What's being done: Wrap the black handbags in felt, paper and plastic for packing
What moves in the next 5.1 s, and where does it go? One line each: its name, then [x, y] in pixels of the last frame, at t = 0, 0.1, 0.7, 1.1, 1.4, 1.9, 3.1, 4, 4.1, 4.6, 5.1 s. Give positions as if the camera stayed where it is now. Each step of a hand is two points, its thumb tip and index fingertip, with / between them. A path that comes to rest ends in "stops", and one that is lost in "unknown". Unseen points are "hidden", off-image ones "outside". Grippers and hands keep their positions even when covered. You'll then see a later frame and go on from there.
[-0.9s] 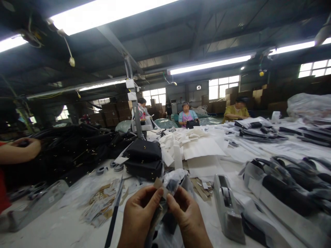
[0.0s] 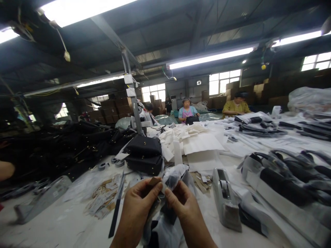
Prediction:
black handbag in translucent wrapping: [170, 212] [170, 213] [170, 230] [175, 232] [174, 220] [165, 212] [163, 225] [168, 222] [168, 222] [168, 225] [170, 225]
small brown and white paper strip: [158, 183] [158, 183] [165, 185] hidden hidden hidden hidden hidden hidden hidden hidden
left hand: [162, 184]/[161, 179] [163, 184]/[161, 179] [161, 184]/[162, 179] [169, 188]/[170, 174] [145, 189]/[147, 181] [156, 181]/[161, 179] [157, 192]/[158, 184] [161, 194]/[158, 183] [160, 194]/[158, 182] [160, 196]/[160, 182] [162, 199]/[162, 191]
right hand: [166, 189]/[164, 184] [166, 189]/[164, 184] [164, 189]/[164, 185] [165, 186]/[165, 184] [167, 186]/[163, 181] [163, 187]/[159, 181] [169, 194]/[162, 184] [164, 196]/[159, 187] [162, 194]/[163, 185] [169, 204]/[167, 188] [167, 198]/[164, 189]

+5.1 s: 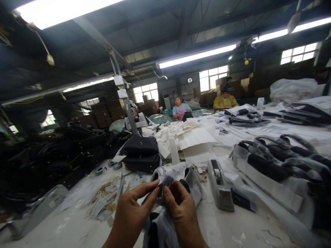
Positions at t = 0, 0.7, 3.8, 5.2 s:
black handbag in translucent wrapping: [170, 210] [170, 210] hidden [161, 212]
small brown and white paper strip: hidden [165, 189] [188, 180] [154, 185]
right hand: [165, 187]/[162, 181] [167, 187]/[163, 181] [194, 184]/[193, 189] [159, 187]/[157, 184]

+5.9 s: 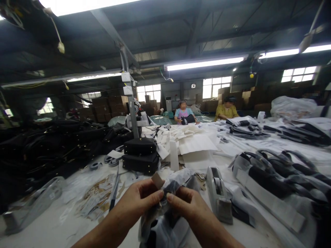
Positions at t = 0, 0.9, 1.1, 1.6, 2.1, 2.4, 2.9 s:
black handbag in translucent wrapping: [169, 215] [173, 209] [173, 211] [176, 213] [178, 213] [179, 214] [180, 218]
small brown and white paper strip: [161, 185] hidden hidden [170, 194] [165, 193] [167, 195] [167, 197]
left hand: [168, 192]/[170, 186] [169, 192]/[168, 186] [167, 192]/[166, 188] [167, 192]/[166, 187] [169, 197]/[168, 189] [169, 200]/[168, 188] [168, 200]/[168, 190]
right hand: [168, 194]/[165, 200] [168, 198]/[165, 193] [166, 197]/[165, 192] [169, 198]/[165, 190] [168, 194]/[166, 191] [170, 194]/[166, 190] [174, 201]/[168, 199]

